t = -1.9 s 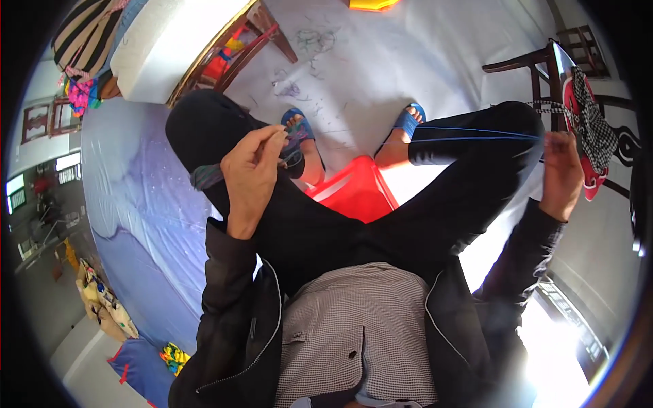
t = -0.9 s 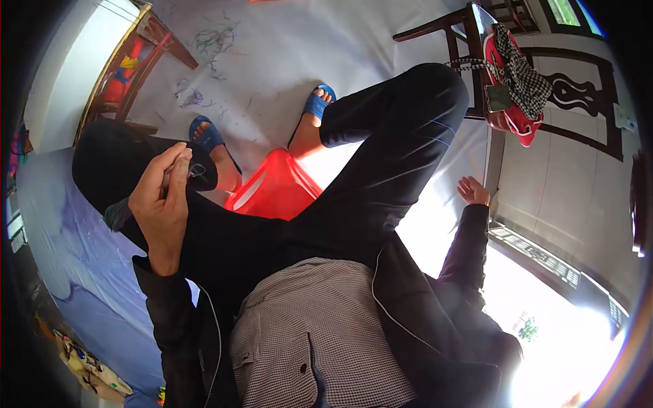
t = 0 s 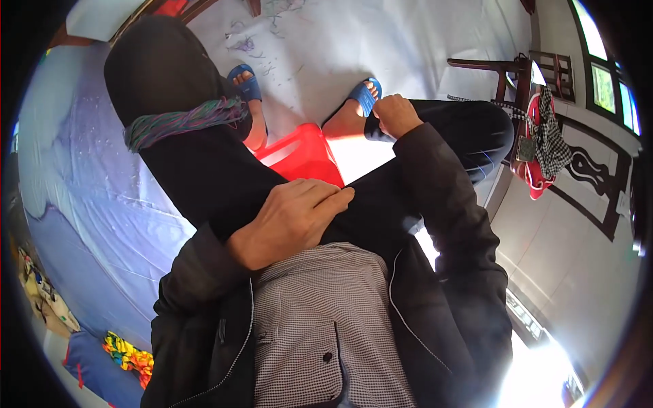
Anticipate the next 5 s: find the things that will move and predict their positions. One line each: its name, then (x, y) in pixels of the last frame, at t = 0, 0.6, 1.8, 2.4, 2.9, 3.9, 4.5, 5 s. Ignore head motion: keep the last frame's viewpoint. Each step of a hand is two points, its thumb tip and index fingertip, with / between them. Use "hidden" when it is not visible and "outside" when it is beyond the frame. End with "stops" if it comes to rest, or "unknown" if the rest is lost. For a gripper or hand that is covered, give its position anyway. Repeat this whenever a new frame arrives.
blue thread: (482, 158) (488, 153) (464, 160) (465, 159) (465, 161) hidden hidden (465, 164)
left hand: (336, 209)/(348, 193) (331, 198)/(336, 185) (333, 140)/(337, 127) (347, 141)/(351, 132) (348, 142)/(354, 137) unknown
right hand: (382, 116)/(380, 111) (388, 117)/(390, 115) (365, 138)/(369, 129) (373, 132)/(377, 132) (368, 143)/(373, 134) (365, 127)/(364, 126) (363, 130)/(363, 131) (363, 124)/(364, 125)

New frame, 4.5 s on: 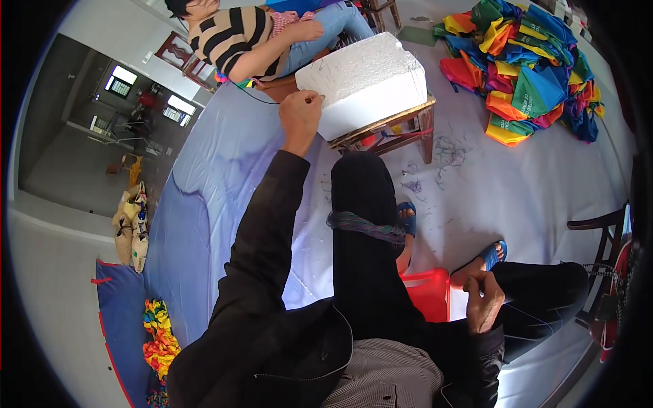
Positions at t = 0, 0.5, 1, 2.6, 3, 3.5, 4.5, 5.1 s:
left hand: (318, 95)/(313, 94) (300, 82)/(293, 80) (397, 172)/(403, 168) (465, 279)/(469, 271) unknown
right hand: (473, 278)/(473, 278) (474, 273)/(475, 274) (488, 278)/(489, 276) (476, 277)/(483, 278) stops

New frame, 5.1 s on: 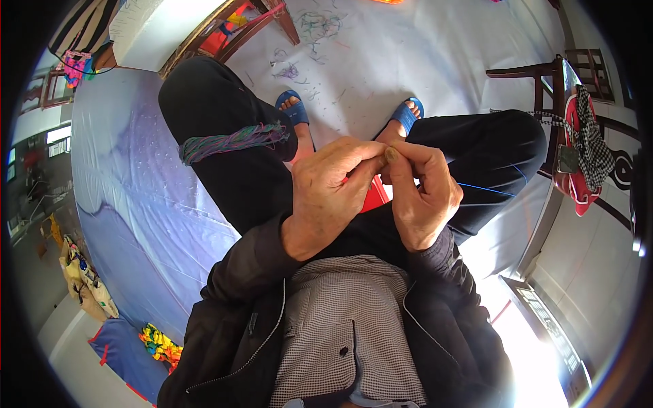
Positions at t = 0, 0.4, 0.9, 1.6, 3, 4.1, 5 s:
blue thread: (488, 189) (489, 190) (493, 191) (466, 192) (458, 199) (481, 135) (480, 127)
left hand: (374, 156)/(379, 145) (369, 153)/(377, 144) (373, 161)/(383, 149) (433, 213)/(434, 210) (427, 213)/(426, 215) (367, 164)/(369, 161) (327, 152)/(326, 146)
right hand: (393, 152)/(398, 147) (392, 153)/(394, 147) (398, 158)/(400, 150) (491, 153)/(494, 155) (491, 152)/(493, 153) (621, 121)/(614, 112) unknown

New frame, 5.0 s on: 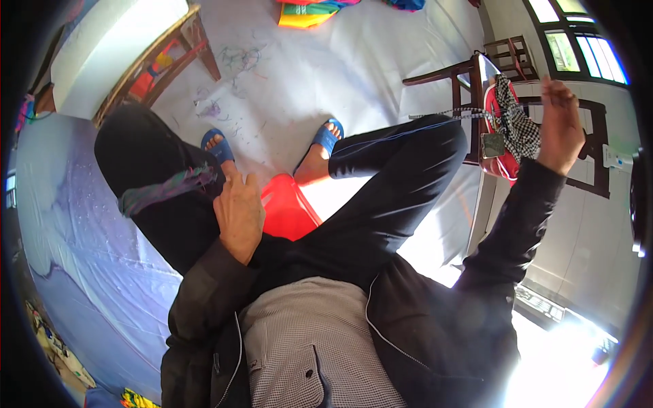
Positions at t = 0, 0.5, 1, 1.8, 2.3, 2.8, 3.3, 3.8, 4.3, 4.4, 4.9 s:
blue thread: (393, 137) (343, 116) (316, 124) (304, 146) (310, 150) (313, 151) (317, 157) (316, 158) (324, 154) (322, 153) (316, 172)
left hand: (253, 188)/(251, 183) (316, 146)/(322, 104) (307, 138)/(314, 130) (296, 149)/(297, 153) (299, 154)/(301, 152) (301, 155)/(301, 155) (305, 153)/(306, 150) (296, 158)/(306, 150) (312, 176)/(318, 165) (310, 175)/(316, 164) (303, 170)/(309, 162)
right hand: (570, 97)/(567, 94) (358, 120)/(343, 111) (325, 127)/(318, 121) (329, 147)/(319, 124) (327, 158)/(319, 138) (323, 156)/(323, 147) (323, 164)/(314, 173) (326, 161)/(314, 173) (333, 148)/(320, 147) (328, 151)/(321, 147) (325, 175)/(318, 174)

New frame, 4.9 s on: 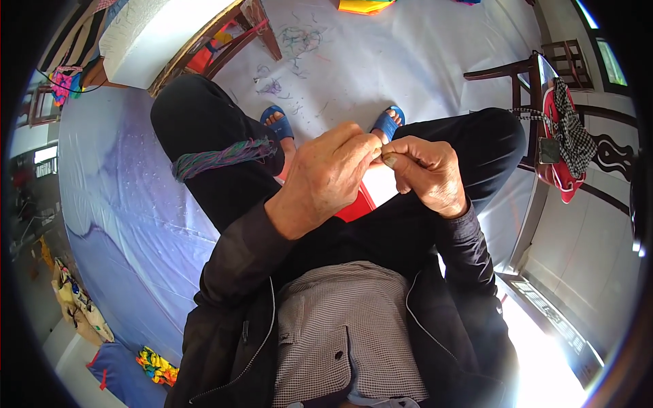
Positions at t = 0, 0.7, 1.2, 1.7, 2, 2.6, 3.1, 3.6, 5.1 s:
blue thread: (382, 153) (385, 166) (384, 171) (382, 173) (384, 175) (385, 178) (384, 178) (377, 178) (384, 169)
left hand: (370, 149)/(377, 141) (370, 157)/(381, 152) (365, 169)/(376, 166) (365, 170)/(372, 167) (367, 171)/(372, 169) (368, 177)/(375, 175) (366, 177)/(368, 176) (358, 176)/(364, 174) (368, 178)/(372, 155)
right hand: (390, 157)/(383, 156) (386, 175)/(388, 177) (387, 178)/(388, 180) (385, 180)/(389, 183) (384, 184)/(392, 186) (384, 186)/(397, 186) (388, 184)/(402, 185) (395, 186)/(403, 182) (393, 175)/(409, 162)

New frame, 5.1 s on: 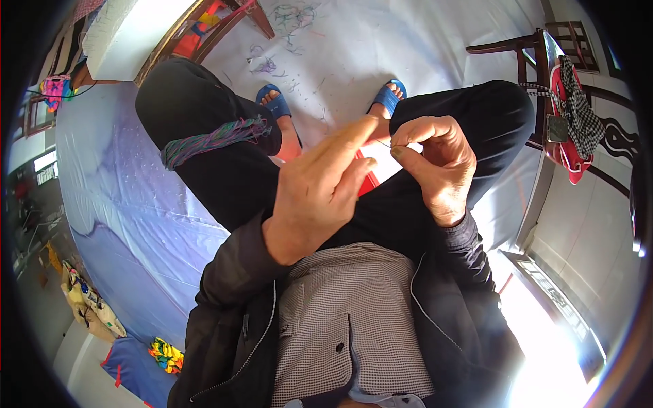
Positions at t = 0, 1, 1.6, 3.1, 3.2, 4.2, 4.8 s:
blue thread: (385, 144) (387, 143) hidden hidden hidden (365, 129) (367, 131)
small dark thread snips: hidden hidden hidden (384, 134) (381, 132) (377, 132) (371, 132)
left hand: (367, 154)/(370, 129) (375, 151)/(371, 145) (352, 138)/(352, 134) (350, 121)/(349, 117) (350, 122)/(349, 117) (352, 136)/(354, 132) (355, 135)/(356, 129)
right hand: (394, 151)/(412, 136) (409, 136)/(412, 126) (571, 110)/(570, 108) (392, 141)/(377, 140) (386, 142)/(372, 142) (379, 143)/(375, 160) (380, 141)/(373, 167)

